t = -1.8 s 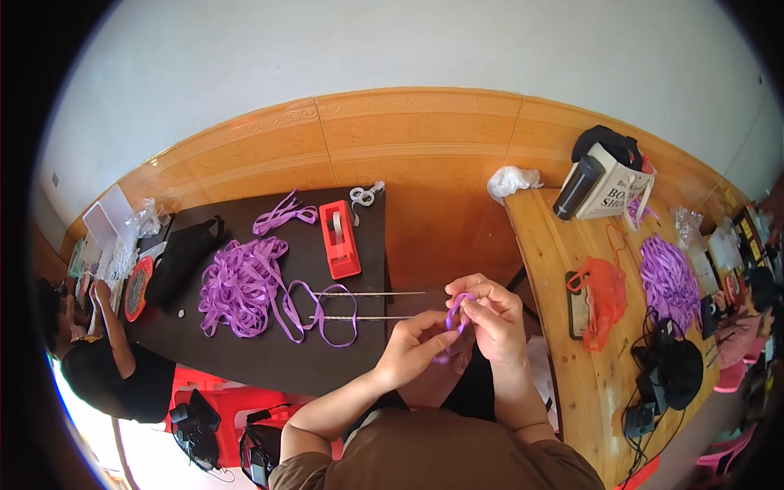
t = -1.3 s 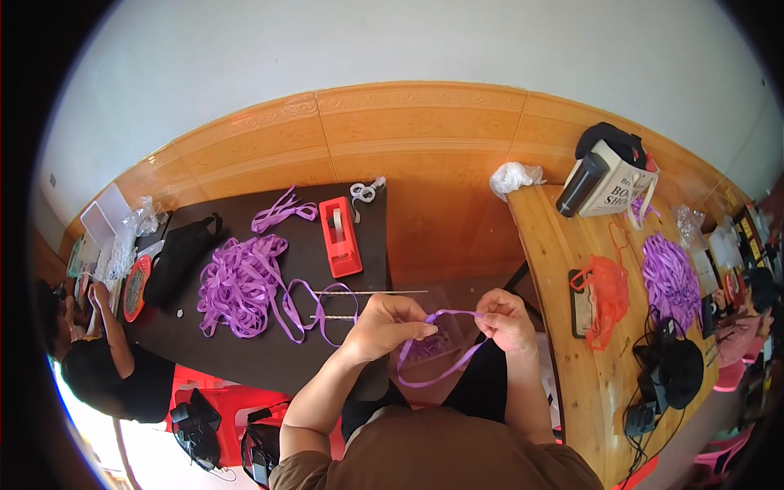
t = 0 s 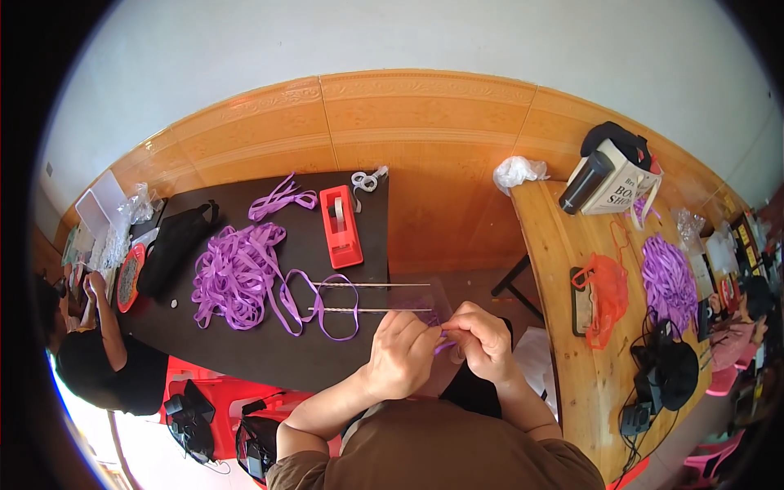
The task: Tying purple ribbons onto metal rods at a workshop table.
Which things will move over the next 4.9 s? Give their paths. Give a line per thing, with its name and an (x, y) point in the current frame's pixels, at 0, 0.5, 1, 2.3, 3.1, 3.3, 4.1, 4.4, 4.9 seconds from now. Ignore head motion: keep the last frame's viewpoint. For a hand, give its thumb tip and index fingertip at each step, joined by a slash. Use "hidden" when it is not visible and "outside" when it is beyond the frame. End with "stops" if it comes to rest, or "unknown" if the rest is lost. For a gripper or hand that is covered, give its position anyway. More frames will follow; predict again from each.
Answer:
purple ribbon loop: (443, 342) (447, 337) (448, 319) (462, 315) (470, 322) (469, 325) (468, 327) (455, 335) (443, 336)
left hand: (437, 340)/(439, 335) (437, 336)/(444, 337) (446, 370)/(454, 372) (428, 379)/(430, 371) (416, 350)/(418, 346) (420, 366)/(423, 357) (460, 335)/(468, 335) (440, 330)/(447, 331) (428, 334)/(435, 335)
right hand: (451, 331)/(449, 328) (457, 321)/(456, 311) (469, 270)/(460, 265) (497, 266)/(497, 265) (518, 295)/(517, 294) (515, 289)/(516, 288) (481, 318)/(481, 315) (465, 324)/(466, 322) (455, 330)/(453, 326)

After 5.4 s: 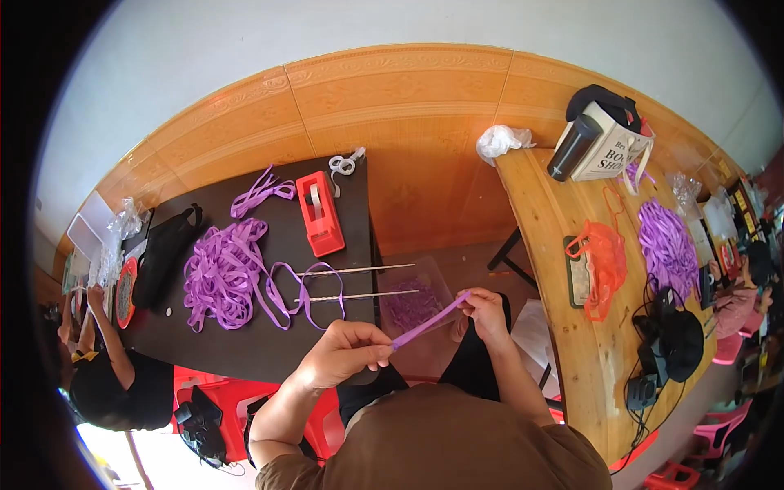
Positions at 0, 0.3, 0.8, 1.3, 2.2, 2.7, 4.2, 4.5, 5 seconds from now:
purple ribbon loop: (430, 321) (424, 318) (426, 298) (421, 275) (417, 276) (423, 305) (431, 322) (428, 339) (409, 348)
left hand: (388, 350)/(392, 353) (383, 326)/(393, 328) (404, 285)/(415, 259) (432, 300)/(406, 220) (417, 284)/(403, 214) (405, 283)/(416, 256) (422, 327)/(429, 321) (423, 329)/(428, 325) (418, 331)/(422, 340)
right hand: (466, 296)/(461, 294) (462, 297)/(457, 298) (444, 334)/(444, 334) (441, 321)/(441, 324) (436, 327)/(436, 331) (440, 327)/(444, 331) (440, 323)/(437, 310) (440, 327)/(434, 313) (439, 333)/(431, 326)

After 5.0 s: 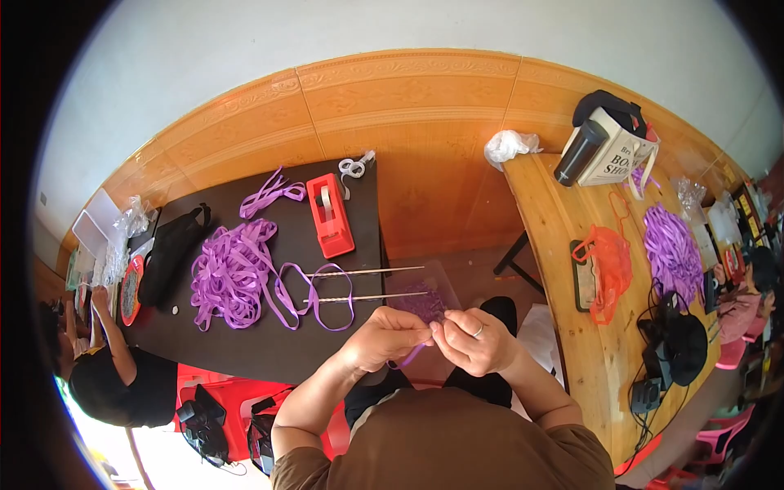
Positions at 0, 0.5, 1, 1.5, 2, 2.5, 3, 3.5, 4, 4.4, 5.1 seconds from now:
purple ribbon loop: (418, 349) (448, 320) (436, 293) (417, 286) (420, 304) (421, 318) (421, 324) (422, 304) (418, 304) (415, 307) (417, 277)
left hand: (426, 333)/(430, 341) (440, 345)/(451, 349) (440, 326)/(447, 322) (421, 309)/(428, 304) (422, 331)/(430, 329) (426, 337)/(425, 331) (421, 316)/(426, 310) (424, 325)/(433, 324) (421, 331)/(431, 333) (415, 333)/(430, 329) (423, 315)/(425, 306)
right hand: (448, 334)/(440, 327) (458, 300)/(456, 288) (434, 262)/(432, 252) (412, 283)/(408, 276) (426, 354)/(421, 351) (426, 385)/(428, 386) (430, 394)/(424, 395) (448, 349)/(447, 353) (424, 320)/(418, 308) (420, 316)/(416, 307) (411, 251)/(411, 260)

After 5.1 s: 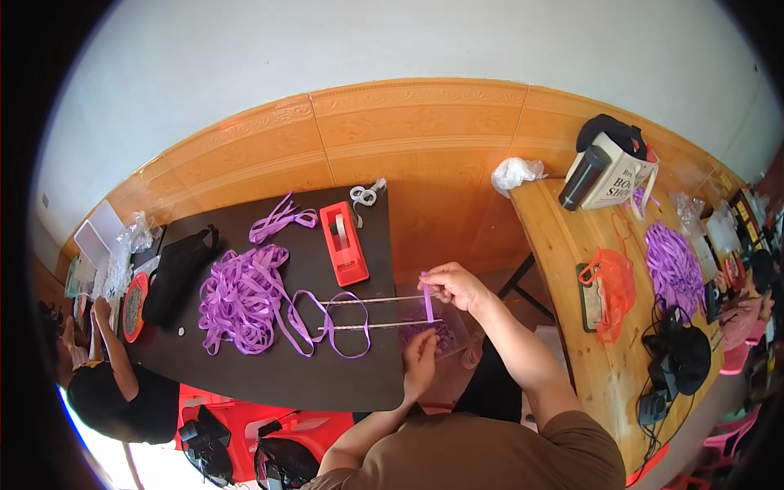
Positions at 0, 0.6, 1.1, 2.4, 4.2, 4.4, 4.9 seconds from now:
purple ribbon loop: (429, 304) (427, 310) (429, 317) (430, 321) (430, 309) stops
left hand: (435, 340)/(436, 332) (429, 306)/(432, 296) (429, 319)/(435, 316) (435, 364)/(445, 366) (429, 305)/(423, 291) (430, 303)/(434, 296) (430, 321)/(433, 312)
right hand: (423, 279)/(423, 288) (431, 304)/(431, 309) (437, 359)/(438, 364) (445, 354)/(435, 345) (423, 294)/(422, 298) (426, 307)/(423, 309) (450, 330)/(446, 325)

